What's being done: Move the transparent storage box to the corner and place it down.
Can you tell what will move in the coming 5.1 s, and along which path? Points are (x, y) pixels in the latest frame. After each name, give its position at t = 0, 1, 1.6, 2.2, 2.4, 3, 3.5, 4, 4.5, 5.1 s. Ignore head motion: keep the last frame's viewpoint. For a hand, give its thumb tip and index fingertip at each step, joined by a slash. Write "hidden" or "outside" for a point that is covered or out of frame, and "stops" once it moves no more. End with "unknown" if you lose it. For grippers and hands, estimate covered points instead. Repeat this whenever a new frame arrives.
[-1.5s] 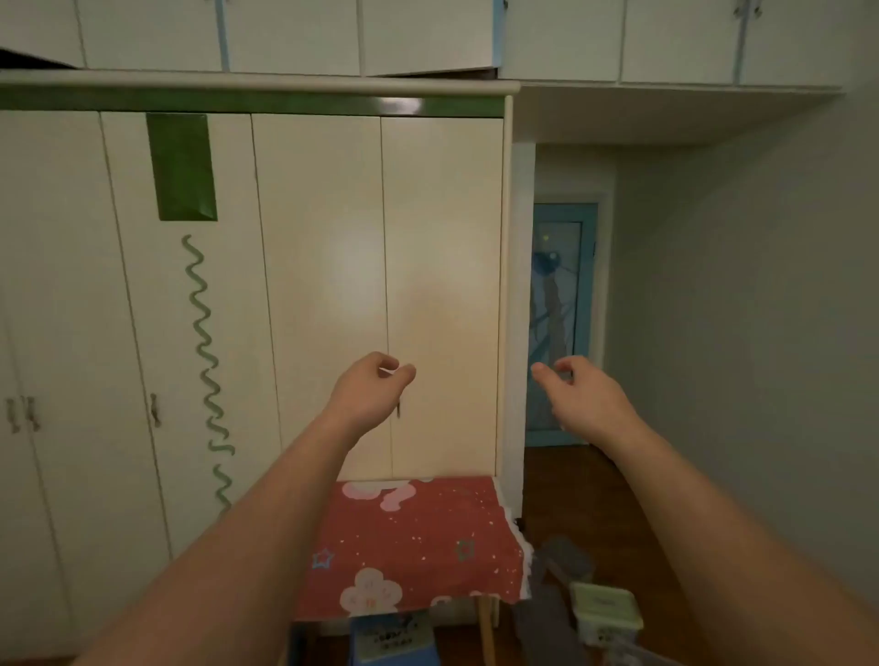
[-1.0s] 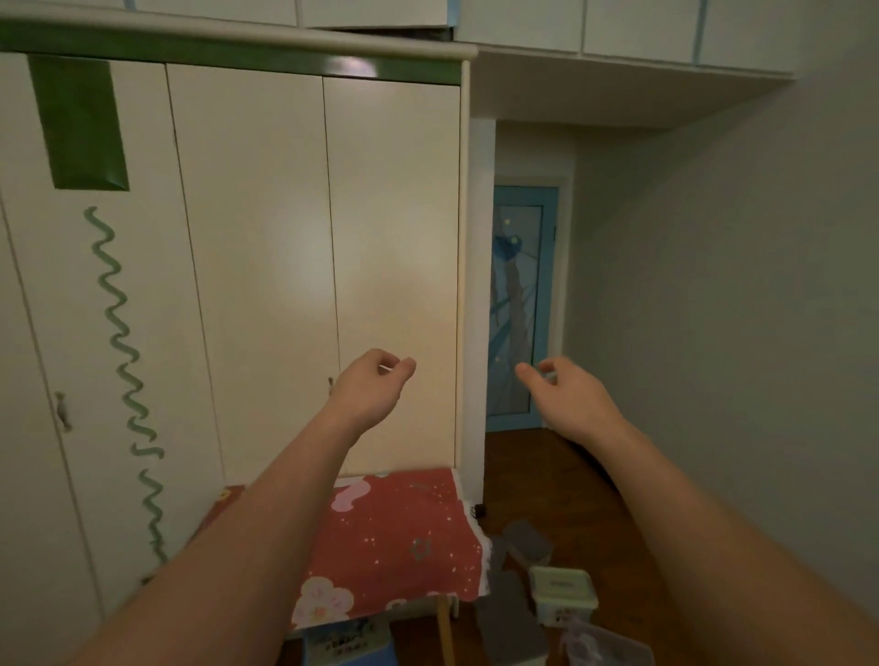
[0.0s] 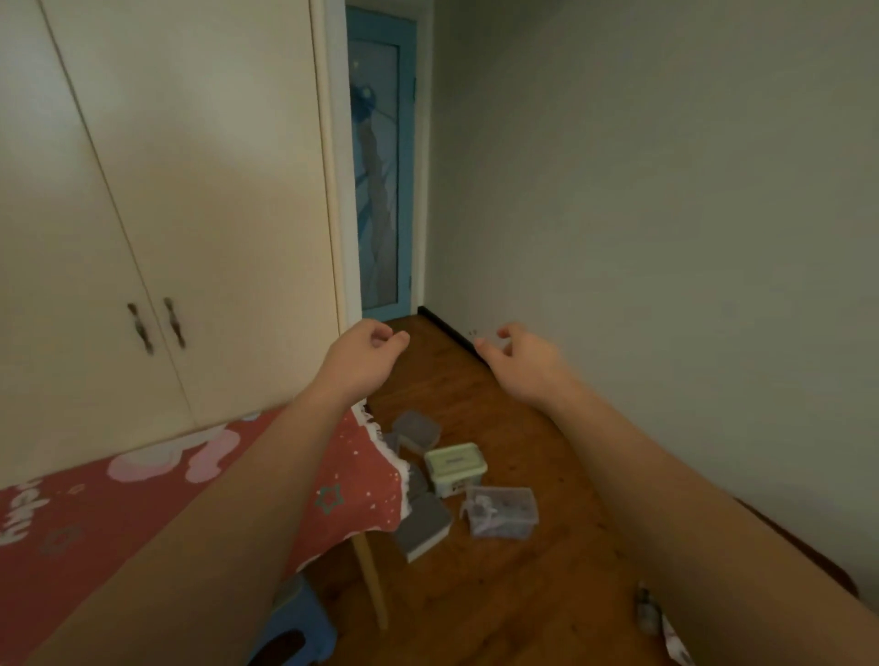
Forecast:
transparent plastic storage box: (501, 512) (501, 512) (501, 512) (501, 512) (501, 512) (501, 512) (501, 506) (502, 499) (508, 451) (498, 368)
left hand: (404, 326)/(393, 329) (539, 349)/(527, 353) (509, 365)/(502, 372) (499, 387)/(493, 394) (495, 411)/(491, 415) (483, 475)/(479, 475) (476, 496)/(468, 499) (474, 490)/(472, 492) (477, 445)/(470, 450) (463, 365)/(454, 371)
right hand: (477, 333)/(498, 329) (594, 349)/(602, 353) (550, 368)/(559, 375) (538, 384)/(548, 390) (537, 409)/(547, 414) (524, 475)/(534, 477) (523, 501)/(534, 506) (527, 497)/(534, 497) (537, 448)/(541, 445) (529, 363)/(529, 364)

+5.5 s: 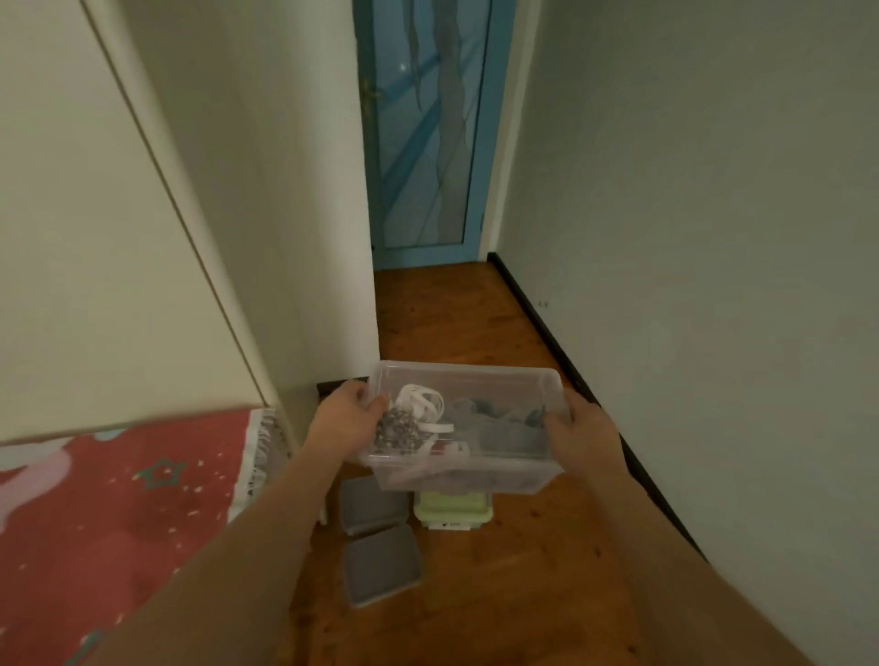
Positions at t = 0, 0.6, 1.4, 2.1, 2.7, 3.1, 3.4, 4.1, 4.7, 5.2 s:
transparent plastic storage box: (464, 426) (364, 493) hidden hidden hidden hidden hidden hidden hidden hidden
left hand: (385, 392)/(368, 391) (195, 472)/(169, 464) unknown
right hand: (549, 410)/(545, 402) (484, 404)/(480, 393) unknown

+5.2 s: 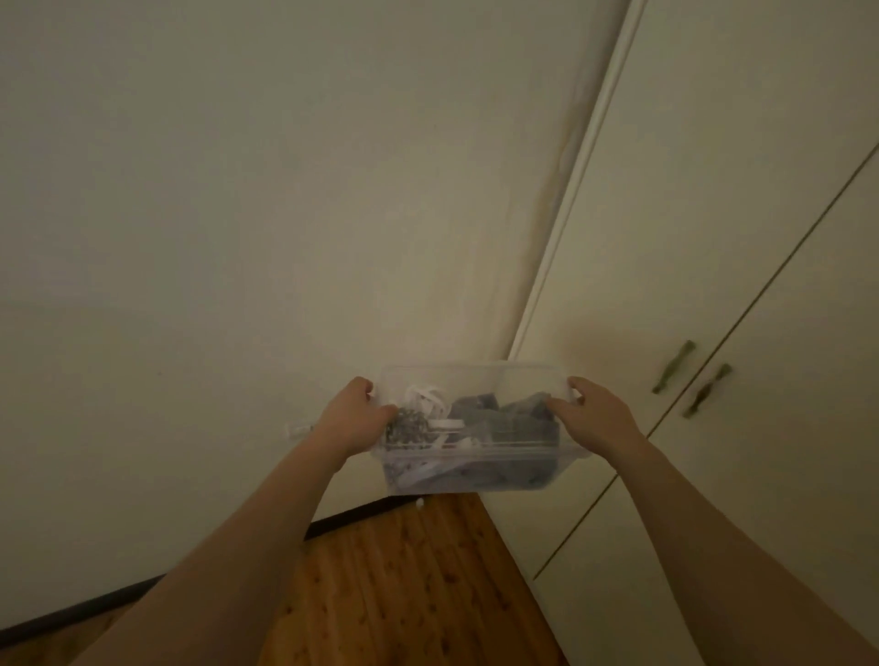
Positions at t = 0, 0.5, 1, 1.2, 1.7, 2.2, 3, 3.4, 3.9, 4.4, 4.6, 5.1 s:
transparent plastic storage box: (474, 427) (452, 386) (467, 377) (472, 380) (455, 420) (439, 480) (436, 515) stops
left hand: (396, 403)/(370, 386) (389, 368)/(370, 360) (414, 371)/(395, 366) (422, 378)/(403, 375) (413, 421)/(394, 416) (405, 486)/(393, 480) (409, 527)/(400, 519) (405, 526)/(395, 519) (409, 519)/(396, 512) (405, 517)/(402, 517) (404, 502)/(387, 500) (415, 464)/(401, 458)
right hand: (545, 394)/(566, 379) (515, 362)/(530, 357) (511, 359)/(529, 353) (509, 367)/(526, 357) (486, 411)/(502, 398) (463, 478)/(478, 463) (459, 514)/(464, 499) (454, 511)/(460, 497) (454, 507)/(464, 490) (455, 499)/(466, 489) (456, 490)/(467, 482) (462, 457)/(475, 448)

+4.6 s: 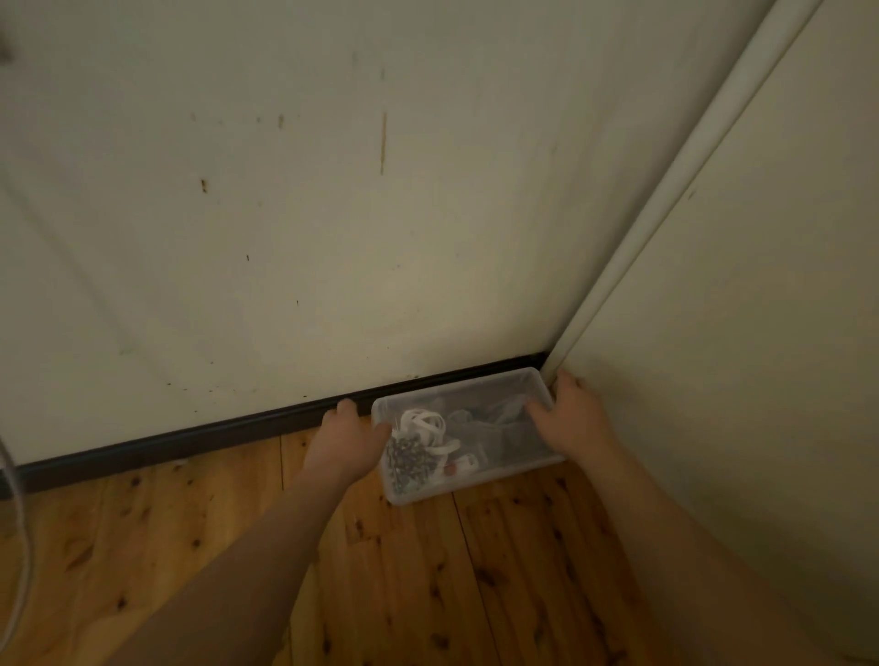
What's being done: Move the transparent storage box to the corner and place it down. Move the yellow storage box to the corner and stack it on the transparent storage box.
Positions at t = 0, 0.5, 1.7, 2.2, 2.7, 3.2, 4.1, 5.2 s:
left hand: (388, 415)/(352, 403) (397, 309)/(357, 287) unknown
right hand: (527, 398)/(555, 381) (578, 303)/(619, 281) unknown

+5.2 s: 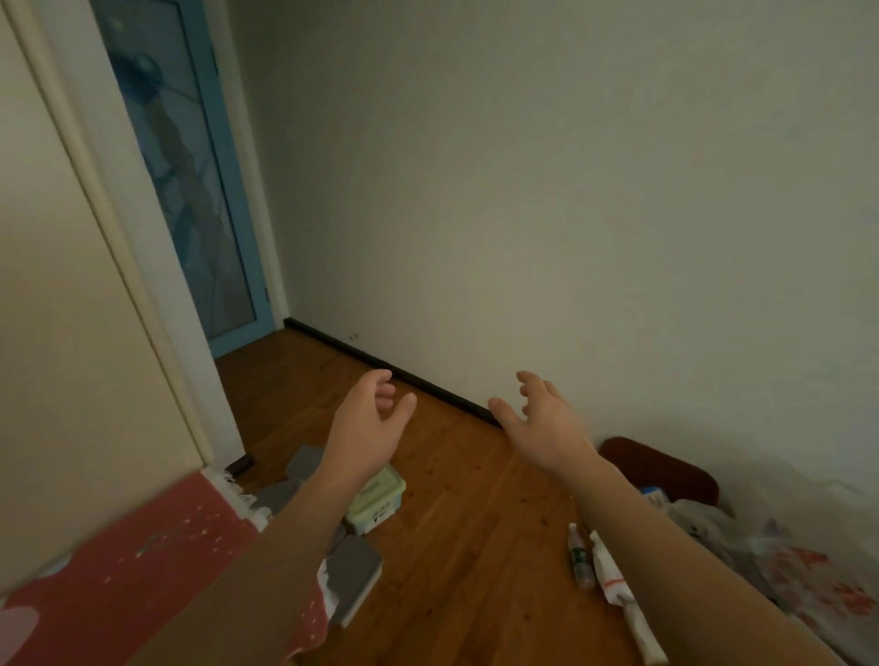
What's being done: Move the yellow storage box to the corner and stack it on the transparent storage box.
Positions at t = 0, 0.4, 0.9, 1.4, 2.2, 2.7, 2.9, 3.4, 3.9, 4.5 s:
left hand: (411, 391)/(390, 366) (399, 364)/(384, 351) (377, 328)/(362, 321) (366, 323)/(351, 320) (365, 328)/(348, 331) (348, 369)/(330, 372) (348, 396)/(333, 400) (350, 459)/(336, 461) (353, 487)/(338, 490) (353, 501)/(334, 499)
right hand: (492, 393)/(520, 366) (468, 362)/(487, 344) (423, 323)/(439, 311) (406, 314)/(418, 306) (395, 321)/(401, 318) (381, 359)/(388, 354) (379, 384)/(385, 378) (378, 441)/(384, 432) (383, 465)/(389, 458) (386, 475)/(388, 463)

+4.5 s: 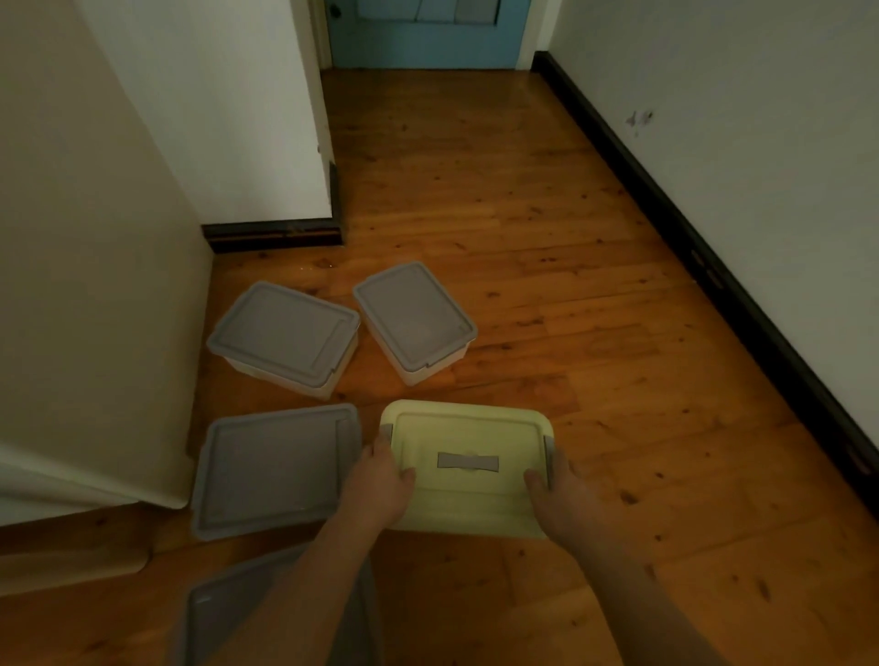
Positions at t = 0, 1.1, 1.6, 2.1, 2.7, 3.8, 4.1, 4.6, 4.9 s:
storage box with yellow lid: (467, 468) (477, 393) (502, 236) hidden hidden hidden hidden hidden hidden
left hand: (413, 463)/(382, 421) (418, 397)/(367, 345) (366, 184)/(263, 144) unknown
right hand: (527, 467)/(553, 434) (537, 416)/(579, 357) (655, 183)/(725, 154) unknown

